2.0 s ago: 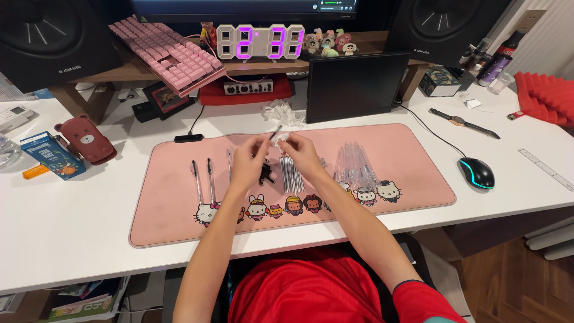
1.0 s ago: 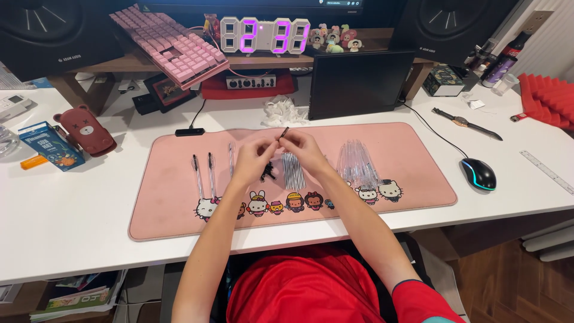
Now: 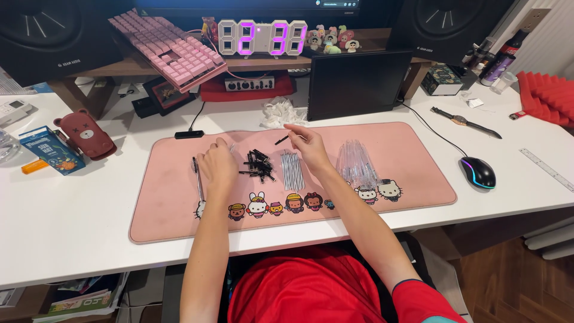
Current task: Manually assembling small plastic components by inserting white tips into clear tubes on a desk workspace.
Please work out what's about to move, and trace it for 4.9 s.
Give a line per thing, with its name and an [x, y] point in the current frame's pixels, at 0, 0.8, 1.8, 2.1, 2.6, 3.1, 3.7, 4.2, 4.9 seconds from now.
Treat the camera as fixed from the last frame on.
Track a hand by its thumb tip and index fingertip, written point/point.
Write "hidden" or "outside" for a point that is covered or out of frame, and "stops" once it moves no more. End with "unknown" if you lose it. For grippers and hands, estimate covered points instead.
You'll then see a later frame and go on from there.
black pen cap: [282, 140] [293, 131] [292, 132] [290, 134] [288, 136] [288, 137] [288, 136] [282, 140] [279, 138]
left hand: [225, 157]/[224, 149] [275, 154]/[279, 146] [277, 155]/[279, 148] [276, 154]/[278, 148] [276, 154]/[278, 147] [275, 153]/[278, 147] [276, 154]/[279, 148] [276, 157]/[279, 149] [277, 151]/[280, 146]
right hand: [290, 133]/[286, 124] [300, 124]/[300, 118] [299, 125]/[298, 119] [296, 126]/[296, 121] [293, 128]/[294, 125] [294, 128]/[294, 125] [295, 127]/[295, 125] [286, 135]/[286, 132] [280, 139]/[280, 127]

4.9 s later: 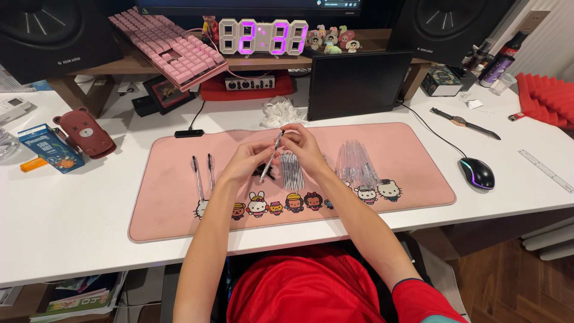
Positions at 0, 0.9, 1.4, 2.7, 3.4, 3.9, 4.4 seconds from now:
black pen cap: [280, 137] [286, 128] [289, 130] [293, 126] [268, 148] [264, 130] [245, 121]
clear pen with refill: [271, 158] [278, 149] [279, 150] [277, 125] [277, 139] [280, 128] [259, 134]
left hand: [278, 151]/[281, 146] [281, 152]/[284, 149] [280, 153]/[282, 149] [251, 129]/[255, 123] [272, 139]/[277, 145] [242, 122]/[262, 127] [254, 127]/[255, 120]
right hand: [280, 138]/[281, 126] [278, 143]/[288, 118] [282, 136]/[284, 120] [302, 122]/[297, 121] [285, 134]/[279, 133] [299, 123]/[297, 125] [272, 149]/[272, 148]

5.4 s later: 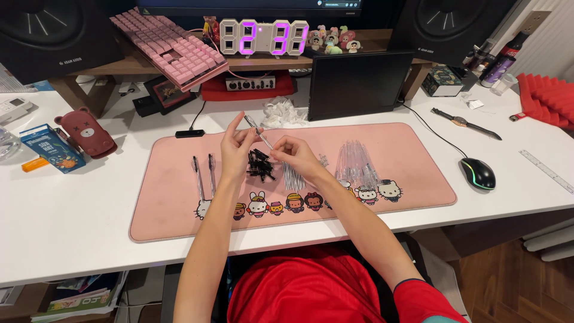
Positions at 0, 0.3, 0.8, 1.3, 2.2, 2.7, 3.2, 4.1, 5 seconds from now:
black pen cap: [250, 121] [246, 126] [224, 124] [238, 122] [281, 142] [284, 129] [265, 143] [268, 135] [277, 131]
clear pen with refill: [261, 135] [261, 137] [246, 128] [255, 136] [268, 156] [267, 128] [254, 128] [284, 130] [268, 151]
left hand: [253, 129]/[244, 113] [261, 131]/[263, 129] [235, 123]/[241, 121] [249, 127]/[257, 126] [270, 139]/[277, 145] [222, 120]/[262, 127] [257, 131]/[261, 129] [248, 126]/[264, 135] [270, 143]/[275, 142]
right hand: [268, 155]/[270, 151] [271, 151]/[272, 146] [315, 116]/[301, 122] [303, 122]/[292, 126] [286, 132]/[281, 131] [295, 126]/[291, 126] [269, 151]/[269, 143] [308, 118]/[301, 123] [283, 135]/[275, 135]

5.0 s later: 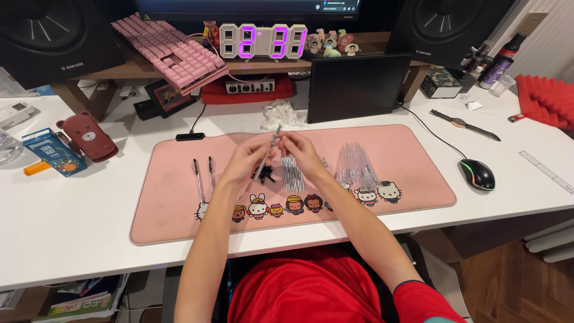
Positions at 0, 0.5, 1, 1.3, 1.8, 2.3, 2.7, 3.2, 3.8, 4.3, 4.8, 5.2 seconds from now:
black pen cap: [277, 133] [286, 136] [302, 123] [280, 134] [261, 156] [263, 147] [263, 131] [248, 125] [233, 111] [196, 155] hidden hidden
clear pen with refill: [268, 153] [273, 148] [284, 128] [263, 131] [266, 143] [279, 139] [280, 130] [265, 135] [240, 132] [199, 176] hidden hidden
left hand: [270, 145]/[275, 143] [265, 138]/[275, 145] [247, 129]/[261, 131] [259, 136]/[261, 129] [265, 134]/[273, 141] [260, 134]/[272, 138] [242, 127]/[255, 129] [259, 133]/[260, 127] [239, 124]/[238, 115] [200, 165]/[194, 158] [203, 168]/[197, 165] [217, 168]/[195, 166]
right hand: [283, 137]/[275, 137] [290, 131]/[288, 139] [306, 121]/[303, 127] [286, 136]/[284, 138] [286, 136]/[278, 135] [294, 129]/[291, 128] [300, 125]/[298, 129] [279, 143]/[279, 145] [285, 136]/[279, 143] stops

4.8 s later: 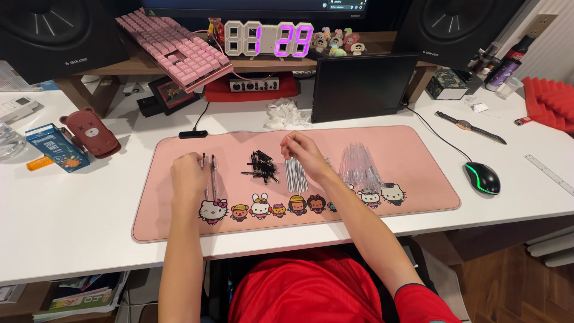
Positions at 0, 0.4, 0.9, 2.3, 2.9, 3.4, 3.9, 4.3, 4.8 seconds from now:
empty clear pen barrel: hidden hidden hidden [374, 153] [288, 122] [276, 126] [240, 116] [240, 115] [260, 114]
white tissue piece: hidden hidden hidden hidden hidden hidden [275, 117] [287, 118] [274, 112]
left hand: [206, 166]/[199, 163] [219, 167]/[197, 164] [218, 163]/[199, 162] [210, 142]/[201, 150] [281, 123]/[284, 123] [269, 131]/[269, 124] [242, 124]/[241, 120] [243, 122]/[241, 118] [260, 123]/[260, 117]
right hand: [287, 137]/[282, 144] [288, 136]/[282, 143] [316, 140]/[313, 139] [371, 157]/[374, 156] [288, 123]/[288, 115] [290, 120]/[291, 117] [272, 123]/[271, 113] [295, 122]/[294, 117] [283, 110]/[285, 100]

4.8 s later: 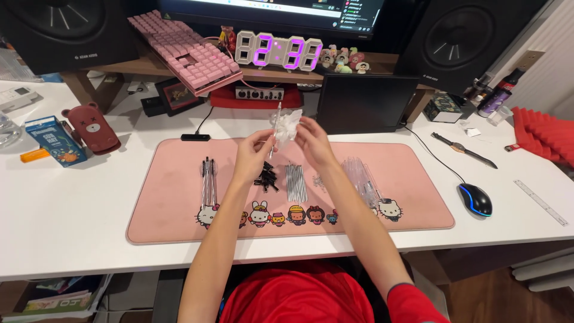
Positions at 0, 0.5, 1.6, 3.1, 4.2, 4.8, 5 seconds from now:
empty clear pen barrel: [275, 128] [278, 130] [295, 138] [301, 140] [303, 144] [299, 140] [300, 138]
white tissue piece: [287, 127] [284, 138] [292, 145] [306, 133] [314, 134] [294, 146] [296, 144]
left hand: [274, 137]/[275, 131] [281, 140]/[279, 131] [291, 147]/[290, 144] [299, 154]/[290, 149] [298, 153]/[295, 150] [286, 143]/[290, 151] [288, 144]/[291, 152]
right hand: [297, 125]/[299, 115] [288, 141]/[286, 132] [291, 140]/[289, 141] [304, 134]/[301, 131] [316, 127]/[314, 125] [296, 140]/[293, 139] [297, 140]/[294, 138]

